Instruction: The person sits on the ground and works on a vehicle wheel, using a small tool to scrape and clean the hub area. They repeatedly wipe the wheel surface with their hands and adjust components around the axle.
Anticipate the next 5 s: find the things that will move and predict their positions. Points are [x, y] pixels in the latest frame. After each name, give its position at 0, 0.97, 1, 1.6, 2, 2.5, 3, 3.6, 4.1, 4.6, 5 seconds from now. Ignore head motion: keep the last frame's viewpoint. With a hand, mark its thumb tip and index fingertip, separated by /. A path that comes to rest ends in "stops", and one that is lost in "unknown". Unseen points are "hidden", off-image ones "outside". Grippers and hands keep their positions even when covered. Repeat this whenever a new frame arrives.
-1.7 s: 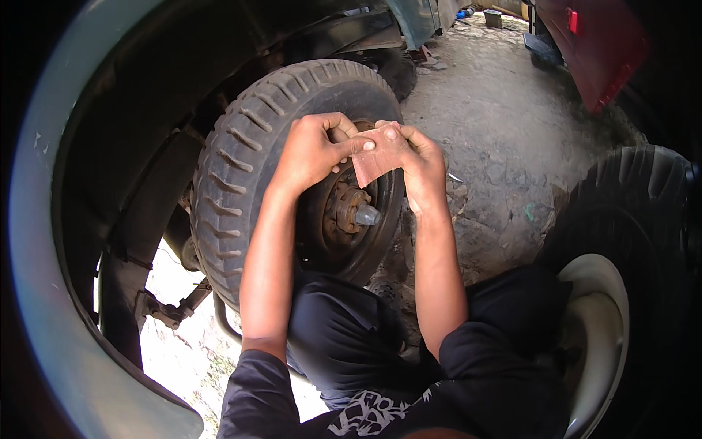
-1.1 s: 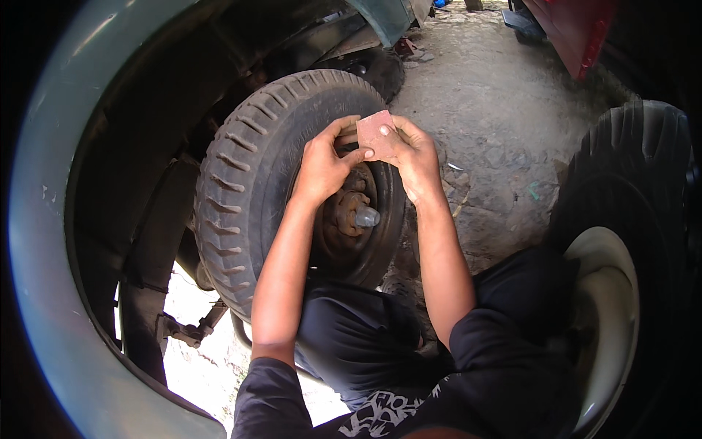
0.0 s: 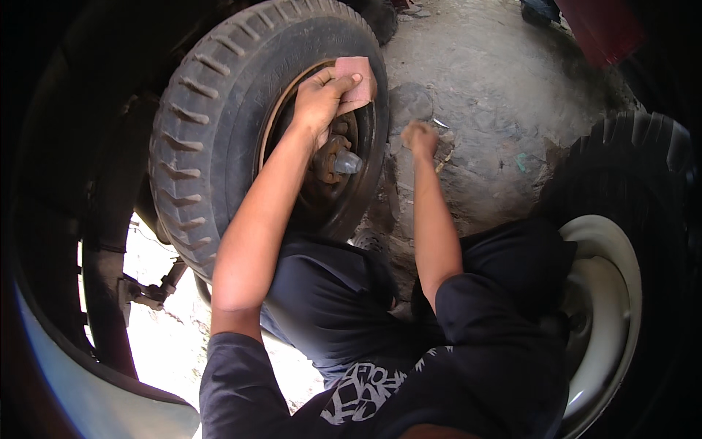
small reddish sandpaper piece: [355, 83] [356, 98] [363, 96] [378, 106] [356, 96] [357, 105] [361, 97] [369, 104] [388, 97] [359, 91] [350, 86]
wooden-handled wire brush: hidden [419, 120] [417, 117] [392, 130] [378, 128] [375, 136] [391, 123] [389, 130] [406, 124] [384, 117] [376, 118]
left hand: [357, 78]/[357, 76] [354, 87]/[367, 95] [352, 83]/[366, 91] [377, 97]/[376, 104] [361, 86]/[364, 96] [366, 99]/[367, 106] [365, 89]/[381, 94] [369, 97]/[366, 102] [389, 87]/[388, 94] [359, 81]/[384, 93] [352, 78]/[370, 94]
right hand: [409, 123]/[409, 125] [404, 146]/[407, 139] [396, 147]/[406, 135] [380, 145]/[399, 134] [374, 146]/[393, 129] [372, 152]/[391, 137] [388, 145]/[400, 129] [383, 145]/[396, 130] [398, 139]/[414, 123] [385, 144]/[400, 120] [376, 144]/[393, 122]

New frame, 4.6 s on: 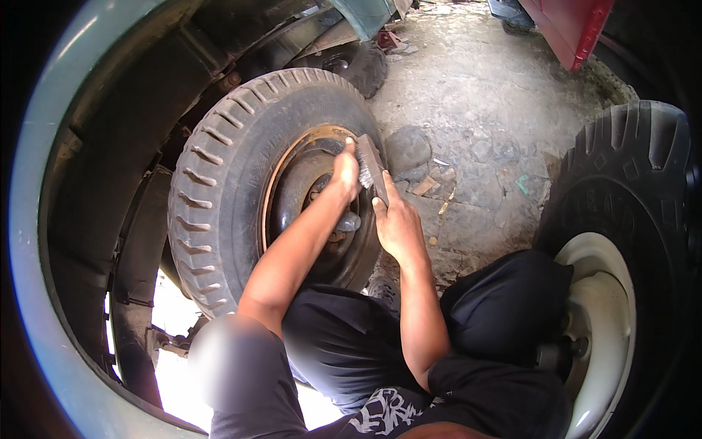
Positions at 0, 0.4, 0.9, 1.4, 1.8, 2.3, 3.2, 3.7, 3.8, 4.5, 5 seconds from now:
small reddish sandpaper piece: [351, 147] [342, 144] [346, 153] [368, 165] [365, 156] [357, 154] [377, 169] [355, 147] [355, 146] [382, 162] [355, 150]
wooden-handled wire brush: [373, 173] [366, 176] [369, 186] [402, 180] [378, 178] [370, 185] [386, 180] [377, 182] [373, 182] [393, 184] [389, 176]
left hand: [349, 138]/[375, 146] [341, 136]/[362, 148] [345, 143]/[359, 154] [360, 141]/[376, 158] [360, 147]/[371, 155] [354, 146]/[364, 153] [372, 147]/[379, 162] [359, 139]/[374, 150] [349, 139]/[363, 150] [373, 152]/[383, 164] [352, 141]/[372, 156]
right hand: [377, 200]/[389, 173] [369, 201]/[383, 176] [371, 205]/[385, 184] [397, 194]/[414, 177] [372, 199]/[390, 178] [367, 206]/[384, 185] [379, 203]/[399, 182] [386, 203]/[396, 181] [372, 206]/[383, 181] [380, 205]/[398, 186] [386, 198]/[401, 180]

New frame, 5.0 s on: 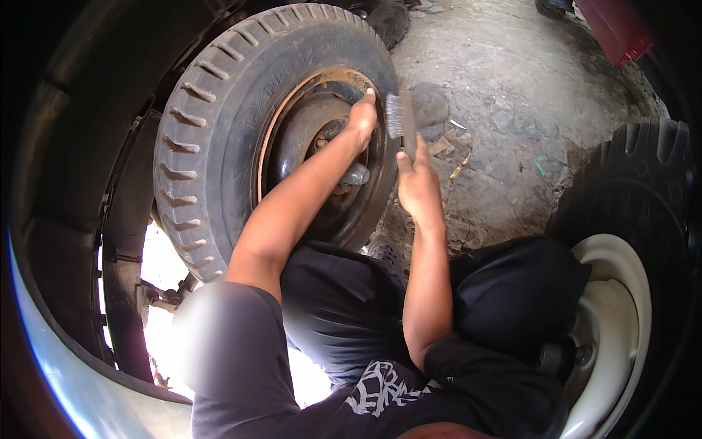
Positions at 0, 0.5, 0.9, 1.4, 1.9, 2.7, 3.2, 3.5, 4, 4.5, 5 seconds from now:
small reddish sandpaper piece: [371, 100] [409, 122] [381, 100] [373, 106] [384, 107] [374, 93] [426, 102] [394, 97] [386, 98] [372, 94] hidden
wooden-handled wire brush: [407, 131] [424, 139] [397, 128] [400, 128] [397, 131] [391, 131] [434, 126] [409, 131] [405, 129] [393, 126] [380, 131]
left hand: [369, 90]/[389, 108] [404, 108]/[412, 122] [381, 88]/[399, 92] [374, 88]/[392, 102] [385, 98]/[398, 108] [377, 85]/[398, 96] [420, 91]/[424, 100] [393, 90]/[403, 104] [386, 89]/[397, 101] [373, 85]/[382, 98] [365, 96]/[373, 108]
right hand: [401, 154]/[419, 136] [408, 152]/[429, 140] [386, 154]/[413, 135] [394, 152]/[415, 134] [386, 155]/[410, 134] [389, 153]/[407, 133] [423, 148]/[438, 132] [399, 151]/[420, 134] [398, 152]/[416, 133] [386, 156]/[411, 132] [378, 161]/[402, 136]

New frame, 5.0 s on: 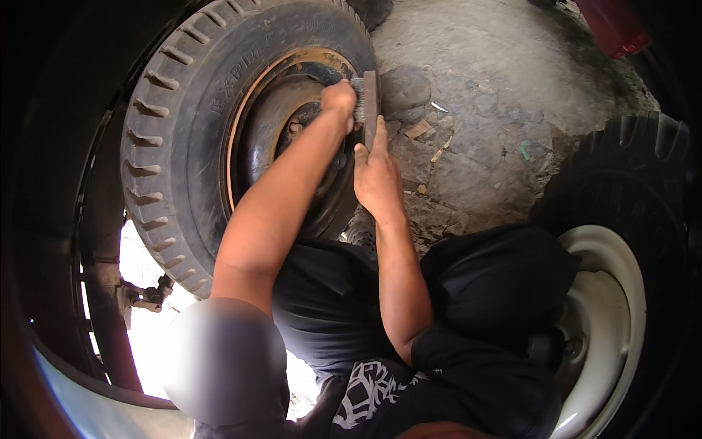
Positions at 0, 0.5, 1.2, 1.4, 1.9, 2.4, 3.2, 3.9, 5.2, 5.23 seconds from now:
small reddish sandpaper piece: hidden hidden hidden [383, 119] [388, 87] [375, 93] [395, 104] [410, 113] [389, 138] [390, 138]
wooden-handled wire brush: [369, 113] [406, 109] [433, 99] [402, 103] [412, 101] [402, 100] [372, 90] [408, 126] [425, 194] [425, 194]
left hand: [354, 78]/[362, 90] [383, 81]/[379, 96] [418, 111]/[410, 104] [380, 92]/[388, 89] [396, 83]/[406, 91] [370, 86]/[382, 87] [364, 75]/[379, 86] [398, 101]/[403, 119] [371, 129]/[369, 126] [371, 128]/[370, 126]
right hand: [366, 144]/[391, 119] [384, 141]/[414, 118] [400, 138]/[430, 119] [383, 137]/[413, 114] [395, 138]/[421, 115] [388, 136]/[411, 106] [381, 144]/[408, 111] [401, 156]/[423, 128] [396, 135]/[395, 129] [393, 135]/[393, 128]

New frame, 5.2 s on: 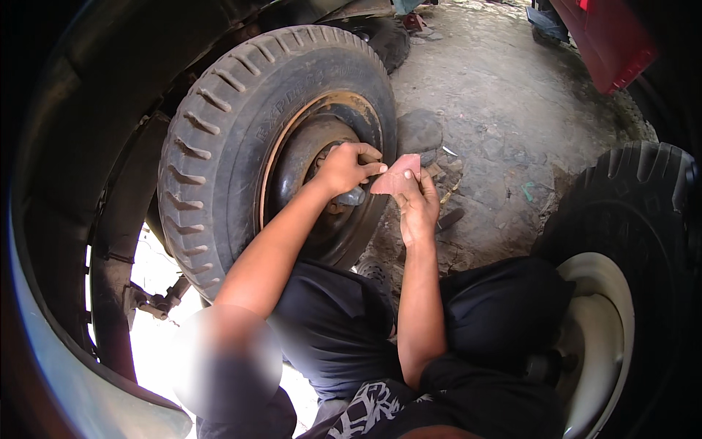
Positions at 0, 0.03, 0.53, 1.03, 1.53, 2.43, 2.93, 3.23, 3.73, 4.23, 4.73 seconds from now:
left hand: [382, 165]/[379, 162] [382, 164]/[380, 162] [388, 162]/[393, 152] [391, 169]/[394, 148] [391, 169]/[393, 148] [391, 166]/[393, 159] [287, 109]/[288, 100] [214, 93]/[197, 84] [232, 96]/[199, 85] [229, 94]/[196, 85] [240, 98]/[202, 79]
right hand: [405, 172]/[404, 166] [402, 171]/[402, 165] [403, 169]/[403, 159] [402, 172]/[409, 167] [400, 170]/[402, 165] [401, 168]/[402, 159] [350, 123]/[350, 113] [311, 139]/[324, 116] [306, 148]/[318, 121] [305, 141]/[318, 117] [310, 127]/[327, 110]

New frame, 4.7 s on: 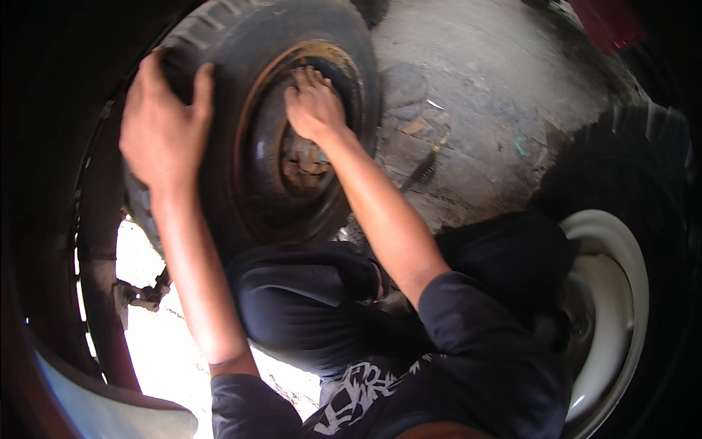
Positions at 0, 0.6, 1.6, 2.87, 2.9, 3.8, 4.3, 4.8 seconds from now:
small reddish sandpaper piece: hidden [276, 94] [289, 84] hidden hidden [345, 90] [310, 107] [349, 132]
left hand: [203, 64]/[161, 51] [212, 76]/[189, 41] [212, 65]/[192, 39] [321, 95]/[322, 82] [322, 98]/[323, 82] [332, 90]/[331, 81] [304, 65]/[314, 86] [343, 123]/[342, 122]
right hand: [285, 89]/[302, 70] [266, 118]/[287, 85] [278, 105]/[294, 80] [328, 104]/[322, 86] [332, 105]/[325, 86] [356, 71]/[356, 64] [320, 94]/[320, 87] [353, 116]/[352, 114]

